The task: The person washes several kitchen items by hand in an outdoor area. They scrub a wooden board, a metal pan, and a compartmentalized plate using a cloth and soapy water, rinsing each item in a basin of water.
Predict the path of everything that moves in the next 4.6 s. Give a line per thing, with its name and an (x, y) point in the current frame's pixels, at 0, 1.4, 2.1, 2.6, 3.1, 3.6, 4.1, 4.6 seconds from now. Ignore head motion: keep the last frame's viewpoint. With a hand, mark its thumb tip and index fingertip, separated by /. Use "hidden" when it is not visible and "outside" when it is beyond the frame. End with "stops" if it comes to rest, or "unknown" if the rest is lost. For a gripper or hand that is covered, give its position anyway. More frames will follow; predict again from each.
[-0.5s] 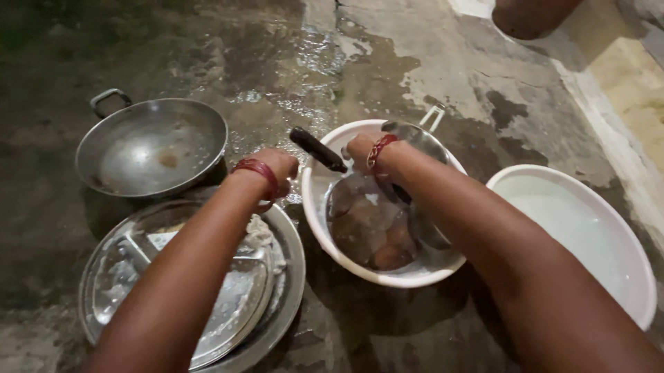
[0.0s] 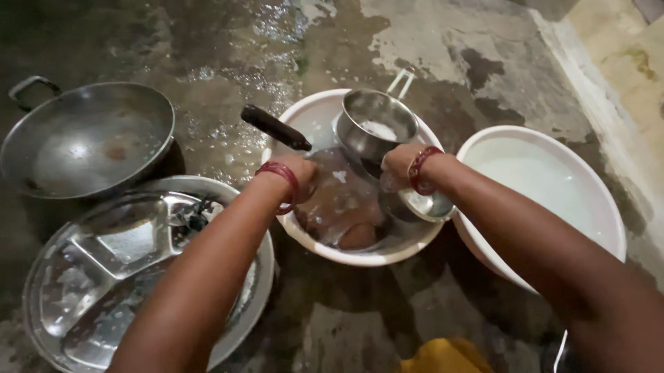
round wooden board: (340, 203) (341, 178) (342, 176) (341, 175) (336, 177) (338, 173) (338, 170) (332, 173)
steel compartment plate: (135, 280) (140, 278) (139, 276) (156, 259) (165, 272) stops
small light-blue brush: hidden hidden hidden hidden (287, 149) (331, 197) (342, 176) (350, 184)
left hand: (301, 190)/(307, 183) (268, 248)/(263, 224) (246, 253)/(239, 239) (252, 215)/(244, 205) (281, 158)/(276, 144) (320, 169)/(312, 168) (301, 168)/(292, 179) (329, 164)/(298, 156)
right hand: (388, 184)/(398, 179) (346, 225)/(343, 221) (340, 208)/(337, 206) (340, 208)/(338, 209) (336, 217)/(338, 211) (331, 211)/(335, 193) (339, 193)/(350, 181) (338, 198)/(355, 173)

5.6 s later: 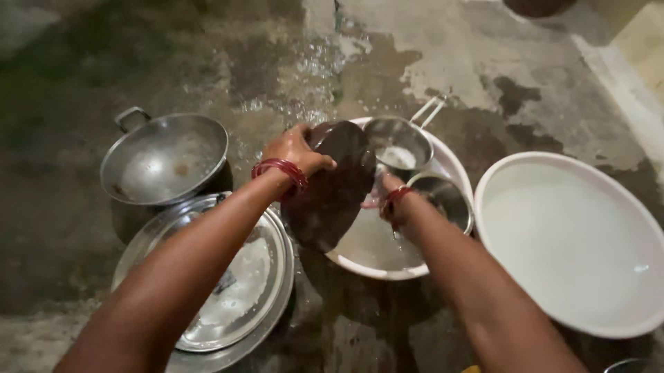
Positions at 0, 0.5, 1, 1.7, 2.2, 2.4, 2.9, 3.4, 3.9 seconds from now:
round wooden board: (330, 186) (356, 144) (309, 161) (293, 191) (294, 194) (297, 198) (298, 193) stops
small light-blue brush: hidden hidden hidden (347, 153) (286, 149) (294, 179) (303, 122) (288, 144) (291, 166)
left hand: (333, 165)/(313, 135) (330, 156)/(352, 132) (260, 160)/(256, 148) (260, 188)/(253, 175) (262, 191)/(253, 178) (264, 190)/(252, 177) (265, 184)/(255, 171) stops
right hand: (379, 173)/(371, 188) (407, 147)/(387, 146) (366, 166)/(353, 163) (350, 166)/(352, 157) (313, 173)/(296, 157) (311, 182)/(297, 170) (317, 159)/(307, 143) (319, 161)/(299, 146) (316, 172)/(296, 157)

